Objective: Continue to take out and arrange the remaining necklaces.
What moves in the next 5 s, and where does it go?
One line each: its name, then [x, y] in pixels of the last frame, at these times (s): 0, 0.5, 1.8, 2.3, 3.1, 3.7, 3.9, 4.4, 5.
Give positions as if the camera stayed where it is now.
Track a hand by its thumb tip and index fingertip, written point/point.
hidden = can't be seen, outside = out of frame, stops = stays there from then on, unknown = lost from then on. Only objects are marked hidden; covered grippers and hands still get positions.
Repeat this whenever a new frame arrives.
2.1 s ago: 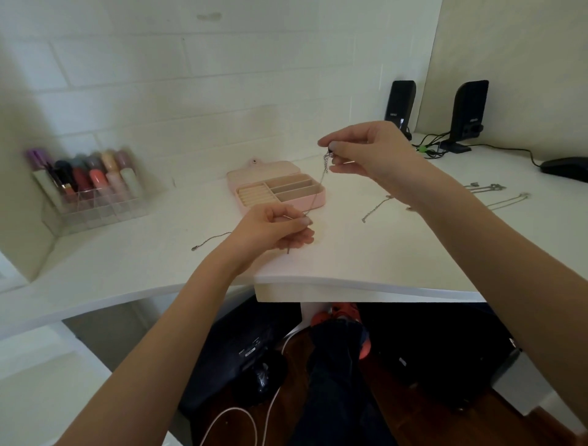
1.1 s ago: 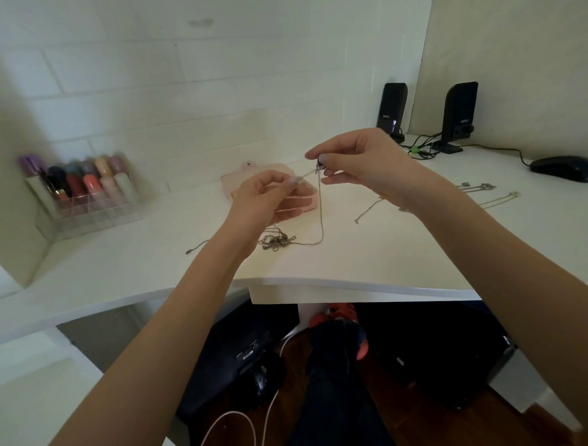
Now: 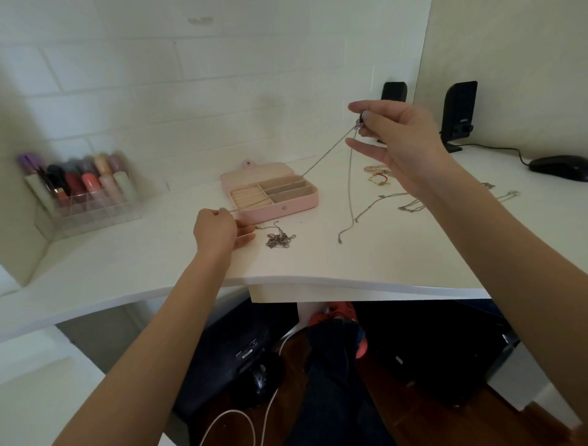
silver necklace with dark round pendant: [333, 152] [344, 186] [510, 214] [470, 226] stops
silver necklace with bar pendant: [280, 239] [280, 239] [280, 239] [280, 239] [260, 226] [264, 227] [259, 229] stops
silver link chain necklace: [278, 241] [278, 241] [278, 241] [278, 241] [261, 231] [263, 232] [260, 233] [254, 234] [255, 237]
thin necklace with purple gem pendant: [273, 230] [273, 230] [273, 230] [273, 230] [254, 220] [262, 229] [255, 230] [248, 229] [252, 233]
left hand: [220, 213]/[226, 214] [346, 175]/[355, 177] [478, 218]/[478, 220] [392, 226]/[390, 213] [220, 205]/[227, 205] [262, 207]/[257, 201] [255, 208]/[255, 200] [241, 207]/[248, 199] [254, 207]/[254, 198]
right hand: [364, 119]/[350, 111] [352, 133]/[335, 128] [561, 193]/[557, 196] [485, 179]/[477, 180] [254, 204]/[251, 203] [256, 194]/[254, 204] [253, 196]/[251, 212] [273, 174]/[275, 185] [256, 201]/[253, 204]

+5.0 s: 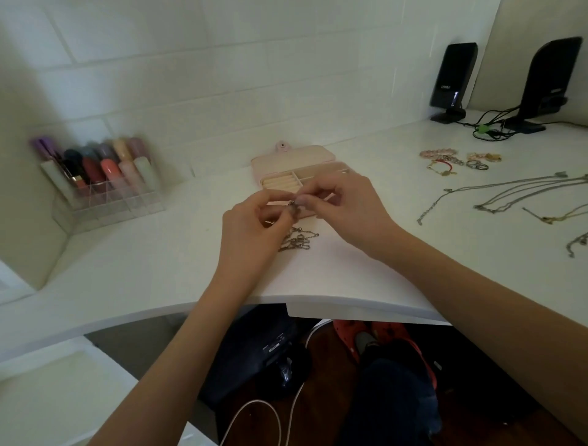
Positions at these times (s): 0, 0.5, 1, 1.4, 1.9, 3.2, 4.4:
silver necklace with bar pendant: [297, 235] [297, 235] [293, 234] [316, 241] [298, 235] [370, 210] [365, 200]
silver link chain necklace: [295, 241] [293, 241] [291, 239] [279, 240] [288, 240] [226, 245] [226, 245]
thin necklace with purple gem pendant: [291, 235] [292, 236] [284, 233] [270, 237] [283, 238] [204, 213] [189, 223]
left hand: [295, 205]/[295, 194] [294, 211]/[287, 218] [257, 202]/[263, 204] [265, 189]/[269, 203] [288, 209]/[283, 224] [223, 219]/[210, 204] [349, 197]/[366, 188]
right hand: [297, 197]/[293, 201] [310, 179]/[306, 187] [289, 210]/[288, 210] [312, 184]/[308, 189] [291, 208]/[287, 200] [400, 121]/[397, 123] [380, 185]/[377, 176]

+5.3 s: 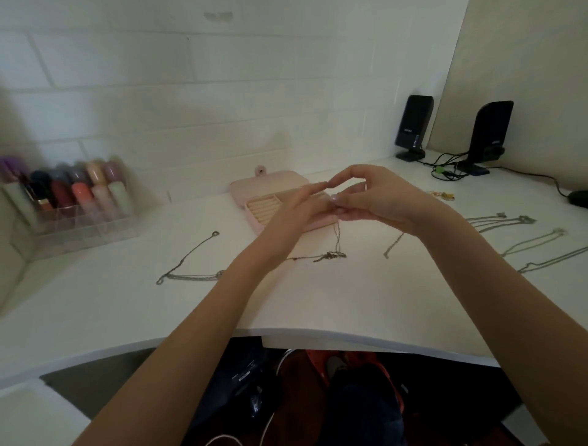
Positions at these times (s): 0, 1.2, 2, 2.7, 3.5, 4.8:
silver necklace with bar pendant: [336, 239] [340, 229] [325, 256] stops
silver link chain necklace: [198, 277] [198, 277] [198, 277] [196, 289] [200, 263] [199, 285]
left hand: [327, 193]/[331, 183] [269, 242]/[272, 238] [227, 253]/[240, 252] [211, 267]/[213, 270] [185, 264]/[190, 264] [173, 259]/[194, 241]
right hand: [332, 200]/[328, 189] [389, 210]/[384, 207] [347, 199]/[343, 196] [216, 267]/[218, 268] [262, 206]/[258, 208] [228, 210]/[216, 229]

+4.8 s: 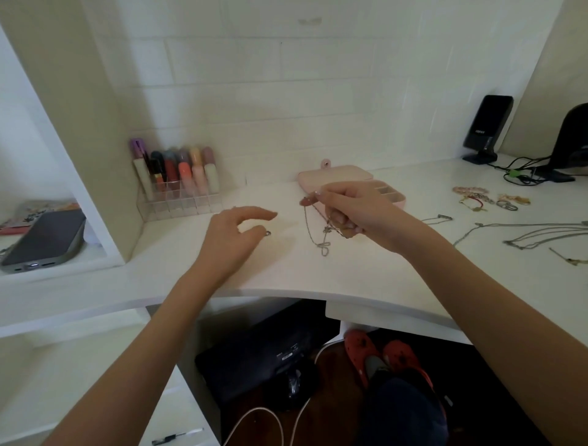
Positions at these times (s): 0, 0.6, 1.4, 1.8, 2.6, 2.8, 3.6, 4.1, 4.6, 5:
silver link chain necklace: [317, 232] [317, 248] [333, 252] [336, 255] [357, 205] [380, 202] [394, 235] [385, 243] stops
thin necklace with purple gem pendant: [267, 233] [267, 233] [267, 233] [267, 233] [267, 233] [267, 233] [267, 233] [267, 233] [250, 249] [236, 250]
left hand: [261, 228]/[280, 214] [312, 218]/[321, 219] [314, 203]/[322, 205] [319, 207]/[322, 207] [343, 222]/[353, 235] [327, 222]/[338, 234] [315, 231]/[318, 236] [298, 230]/[304, 226] [223, 246]/[233, 242] [217, 251]/[235, 255]
right hand: [314, 189]/[302, 205] [321, 192]/[315, 185] [329, 195]/[318, 205] [322, 207]/[323, 205] [370, 153]/[367, 159] [420, 166]/[418, 171] [438, 218]/[437, 220] [439, 226]/[424, 214] [288, 229]/[282, 224] [266, 233]/[267, 234]

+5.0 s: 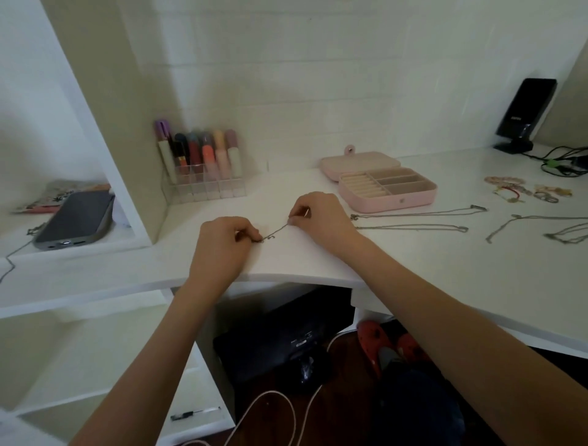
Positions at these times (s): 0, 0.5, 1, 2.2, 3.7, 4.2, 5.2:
thin necklace with purple gem pendant: [273, 233] [298, 224] [376, 223] [438, 245] [455, 204] [410, 226] [412, 230]
left hand: [242, 236]/[261, 240] [311, 206]/[304, 190] [372, 209]/[378, 214] [425, 200]/[423, 209] [394, 238]/[401, 235] [361, 239]/[365, 231] [340, 258]/[352, 256]
right hand: [290, 219]/[291, 220] [308, 183]/[304, 180] [399, 180]/[388, 173] [441, 186]/[431, 175] [518, 158]/[512, 148] [480, 210]/[478, 200] [490, 202]/[497, 190]

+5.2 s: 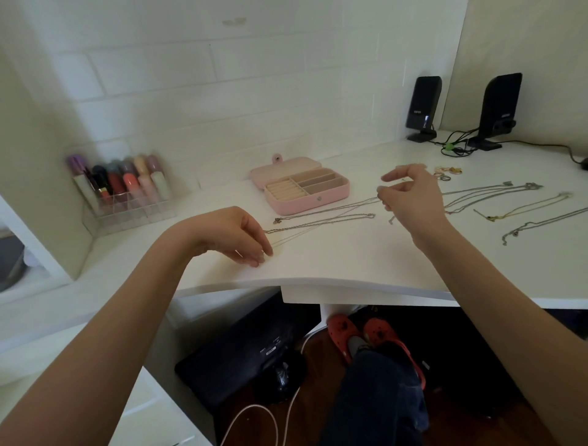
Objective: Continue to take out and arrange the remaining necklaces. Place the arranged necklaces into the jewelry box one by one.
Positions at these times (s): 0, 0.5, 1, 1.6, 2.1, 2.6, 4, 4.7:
thin necklace with purple gem pendant: [322, 223] [311, 241] [313, 238] [322, 238] [353, 155] [323, 139] [312, 161] [322, 194]
left hand: [260, 260]/[269, 256] [248, 247]/[254, 244] [228, 236]/[255, 240] [274, 224]/[292, 224] [340, 185]/[351, 178] [313, 158]/[318, 153] [318, 171]/[320, 160] [314, 191]/[315, 186]
right hand: [380, 189]/[384, 178] [377, 220]/[366, 220] [384, 216]/[368, 214] [375, 227]/[371, 229] [376, 105]/[377, 105] [332, 82]/[334, 83] [309, 132]/[311, 132] [335, 183]/[335, 179]

